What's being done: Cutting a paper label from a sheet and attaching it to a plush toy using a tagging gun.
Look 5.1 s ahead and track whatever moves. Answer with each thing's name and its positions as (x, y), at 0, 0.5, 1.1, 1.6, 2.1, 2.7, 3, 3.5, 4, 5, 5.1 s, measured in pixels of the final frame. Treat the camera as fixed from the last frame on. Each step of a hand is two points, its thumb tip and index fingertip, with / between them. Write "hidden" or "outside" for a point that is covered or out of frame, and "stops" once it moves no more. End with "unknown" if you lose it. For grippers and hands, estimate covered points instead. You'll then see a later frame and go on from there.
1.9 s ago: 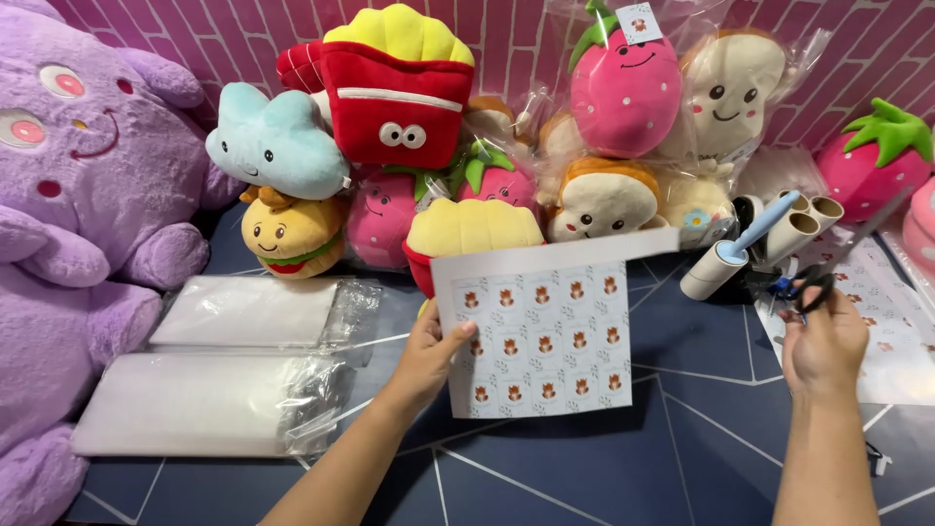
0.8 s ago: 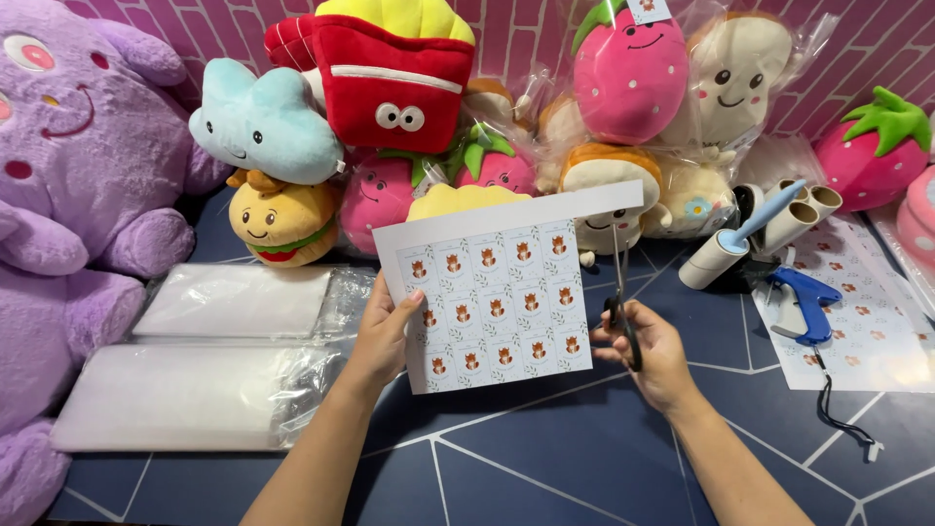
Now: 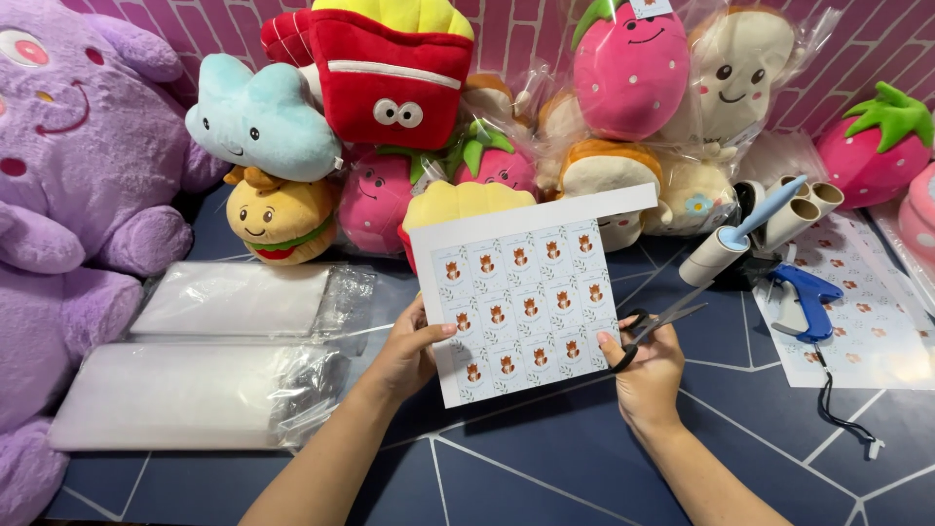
printed sheet of bear labels: (517, 302) (518, 281) (436, 223) (457, 241) (460, 243) (462, 245) (463, 244) (462, 244) (462, 244) (468, 247) (482, 260)
black-handled scissors: (652, 323) (652, 320) (558, 361) (555, 361) (556, 362) (556, 360) (557, 360) stops
left hand: (461, 323)/(458, 290) (480, 324)/(475, 305) (401, 286)/(389, 256) (414, 293)/(403, 264) (416, 294)/(405, 265) (418, 296)/(407, 266) (418, 295)/(408, 268) (418, 296)/(406, 266) (418, 296)/(406, 265) (420, 298)/(409, 267) (431, 306)/(424, 275)
right hand: (601, 333)/(629, 328) (602, 329)/(626, 324) (545, 392)/(550, 392) (543, 387)/(555, 399) stops

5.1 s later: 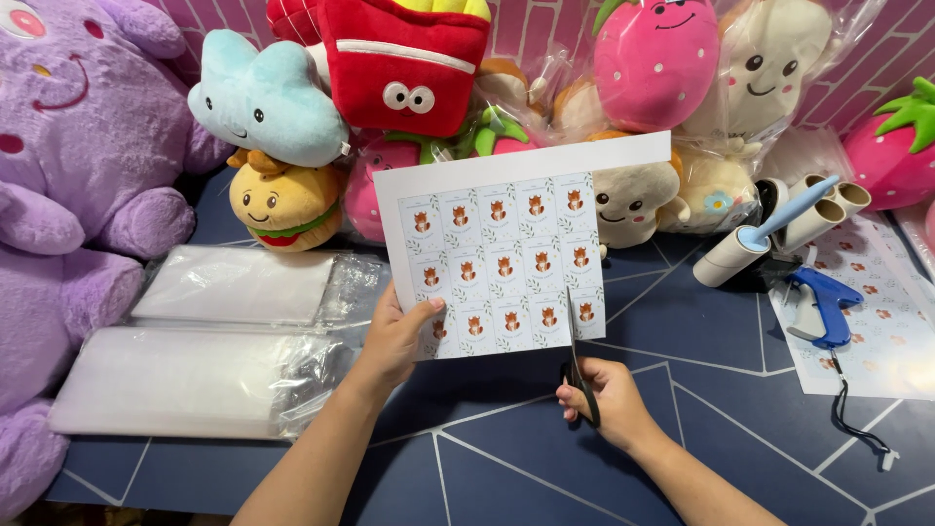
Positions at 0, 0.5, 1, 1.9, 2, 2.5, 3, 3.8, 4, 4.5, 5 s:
printed sheet of bear labels: (494, 254) (496, 254) (495, 253) (499, 253) (502, 256) (515, 274) (517, 274) (470, 236) (517, 288) (525, 298) (510, 272)
black-handled scissors: (574, 361) (577, 359) (576, 356) (579, 362) (580, 366) (587, 365) (586, 363) (634, 361) (749, 303) (735, 301) (705, 334)
left hand: (440, 300)/(434, 268) (443, 300)/(435, 264) (443, 300)/(435, 264) (443, 302)/(436, 264) (445, 303)/(438, 264) (456, 313)/(454, 279) (455, 313)/(454, 279) (417, 294)/(408, 269) (431, 328)/(437, 263) (450, 316)/(454, 283) (421, 286)/(415, 253)
right hand: (553, 387)/(569, 396) (556, 380)/(567, 393) (555, 378)/(571, 395) (556, 388)/(572, 396) (561, 396)/(562, 400) (562, 386)/(566, 397) (561, 381)/(566, 393) (630, 403)/(634, 397) (740, 316)/(713, 317) (682, 324)/(680, 306) (721, 377)/(678, 352)

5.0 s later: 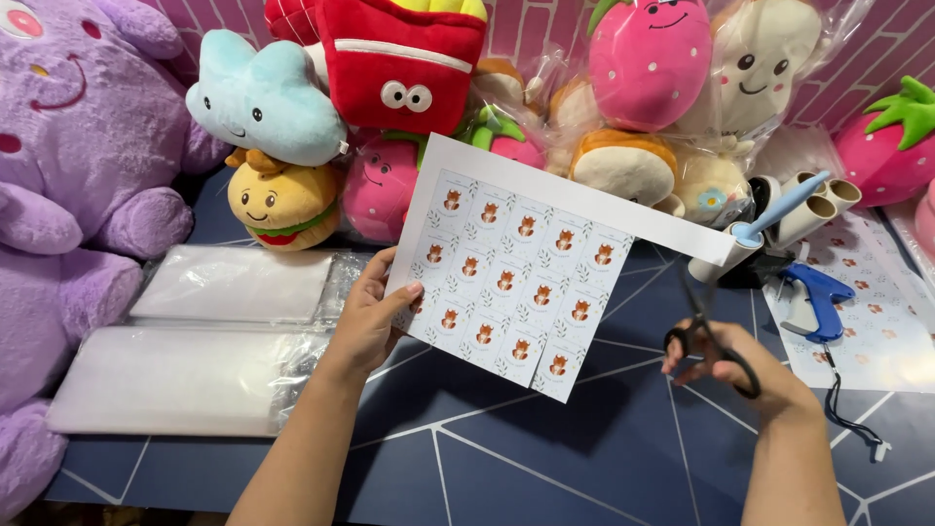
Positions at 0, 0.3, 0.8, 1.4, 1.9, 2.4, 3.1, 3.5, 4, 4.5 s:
printed sheet of bear labels: (508, 269) (513, 286) (516, 290) (517, 292) (509, 223) (510, 159) (501, 171) stops
black-handled scissors: (701, 329) (617, 388) (610, 393) (612, 395) (611, 335) (586, 319) (569, 317) stops
left hand: (420, 283)/(415, 251) (432, 292)/(432, 262) (436, 294)/(437, 263) (435, 294)/(435, 264) (420, 231)/(419, 190) (388, 187)/(365, 140) (417, 180)/(420, 169) (419, 188)/(418, 167) stops
right hand: (717, 370)/(674, 347) (628, 435)/(626, 418) (624, 440)/(629, 423) (627, 441)/(630, 425) (616, 387)/(626, 367) (590, 368)/(586, 350) (569, 360)/(565, 351) (581, 358)/(565, 355) (579, 362)/(571, 358) (573, 368)/(575, 363)

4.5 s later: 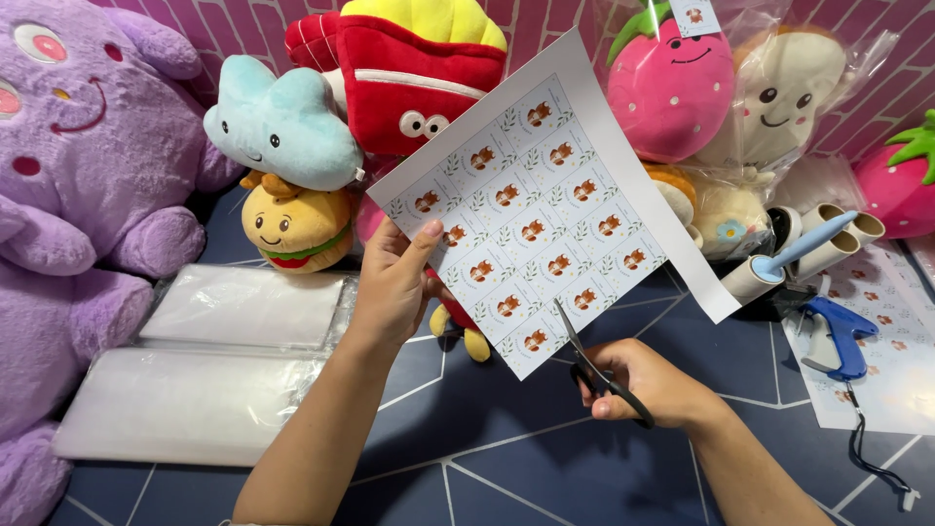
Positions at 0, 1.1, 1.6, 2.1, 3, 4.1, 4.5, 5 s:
printed sheet of bear labels: (522, 209) (522, 213) (521, 212) (520, 211) (516, 207) (539, 223) stops
left hand: (435, 224)/(434, 197) (436, 223)/(435, 197) (435, 224)/(434, 198) (434, 222)/(434, 196) (431, 220)/(431, 197) (455, 230)/(461, 213) stops
right hand: (592, 413)/(592, 404) (596, 414)/(593, 405) (587, 411)/(597, 405) (582, 410)/(607, 404) (576, 398)/(610, 397) (583, 406)/(596, 400) (578, 401)/(602, 399) (576, 398)/(602, 400)

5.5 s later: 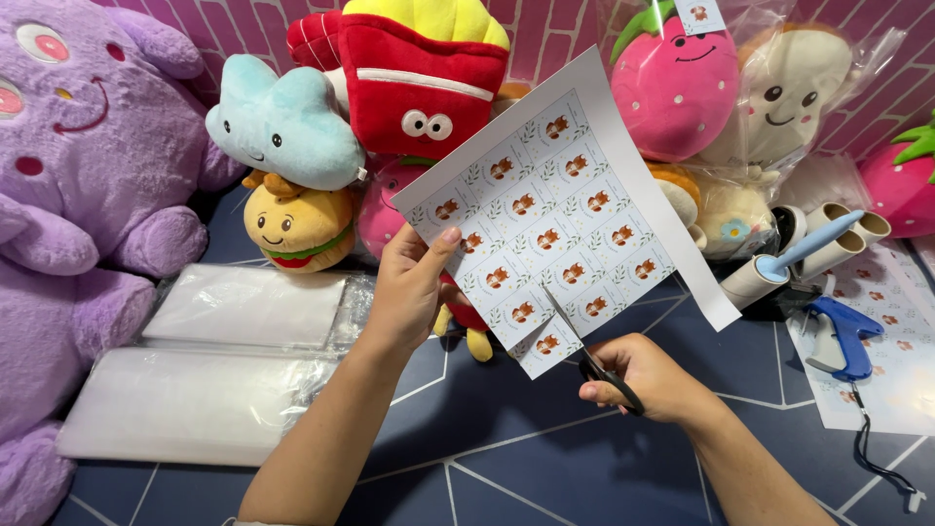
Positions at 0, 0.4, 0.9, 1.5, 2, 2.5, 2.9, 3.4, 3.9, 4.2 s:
printed sheet of bear labels: (541, 219) (534, 213) (515, 201) (518, 205) (545, 199) (568, 224) (565, 274) (537, 250) (491, 217) (506, 224)
black-handled scissors: (587, 352) (596, 366) (619, 331) (619, 332) (642, 371) stops
single small bear label: hidden hidden hidden hidden hidden hidden hidden (610, 334) (593, 361) (543, 418)
left hand: (455, 225)/(460, 211) (445, 222)/(452, 209) (428, 214)/(433, 207) (430, 218)/(433, 212) (457, 233)/(451, 220) (491, 265)/(485, 236) (444, 242)/(487, 234) (451, 232)/(457, 204) (402, 209)/(408, 177) (417, 213)/(422, 184)
right hand: (576, 393)/(604, 397) (594, 420)/(600, 396) (629, 375)/(651, 329) (637, 374)/(650, 328) (650, 308)/(618, 284) (669, 292)/(666, 265) (657, 303)/(658, 284) (613, 315)/(606, 307) (594, 345)/(591, 345) (549, 412)/(545, 404)

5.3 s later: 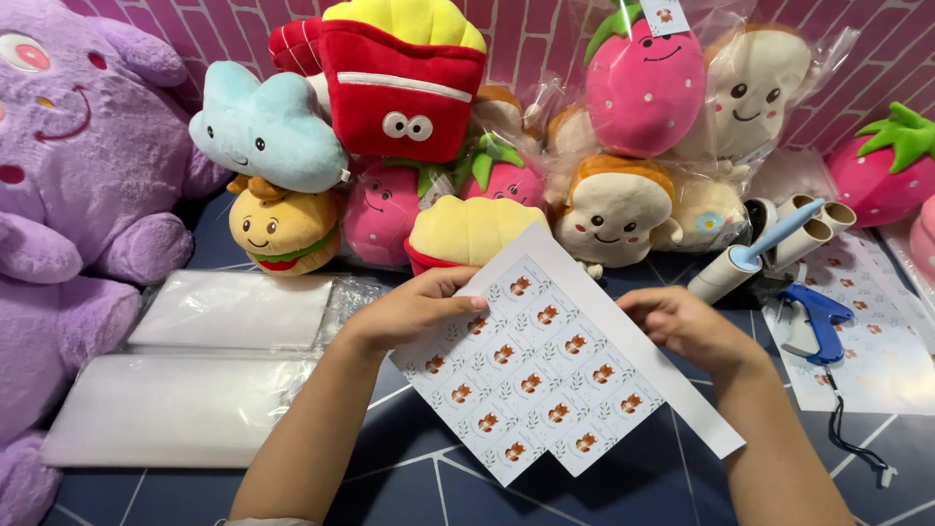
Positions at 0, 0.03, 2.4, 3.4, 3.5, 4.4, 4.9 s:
printed sheet of bear labels: (529, 358) (529, 358) (861, 341) stops
single small bear label: hidden hidden (535, 427) (535, 427) (535, 427) (526, 391) (510, 375)
left hand: (486, 307)/(509, 289) (488, 308)/(511, 291) (382, 223)/(398, 212) (420, 307)/(431, 297) (425, 312)/(436, 304) (519, 413)/(509, 403) (512, 393)/(516, 366)
right hand: (646, 317)/(607, 315) (631, 326)/(601, 325) (913, 330)/(934, 319) (708, 324)/(699, 320) (629, 355)/(624, 350) (542, 405)/(528, 373) (532, 427)/(517, 406)

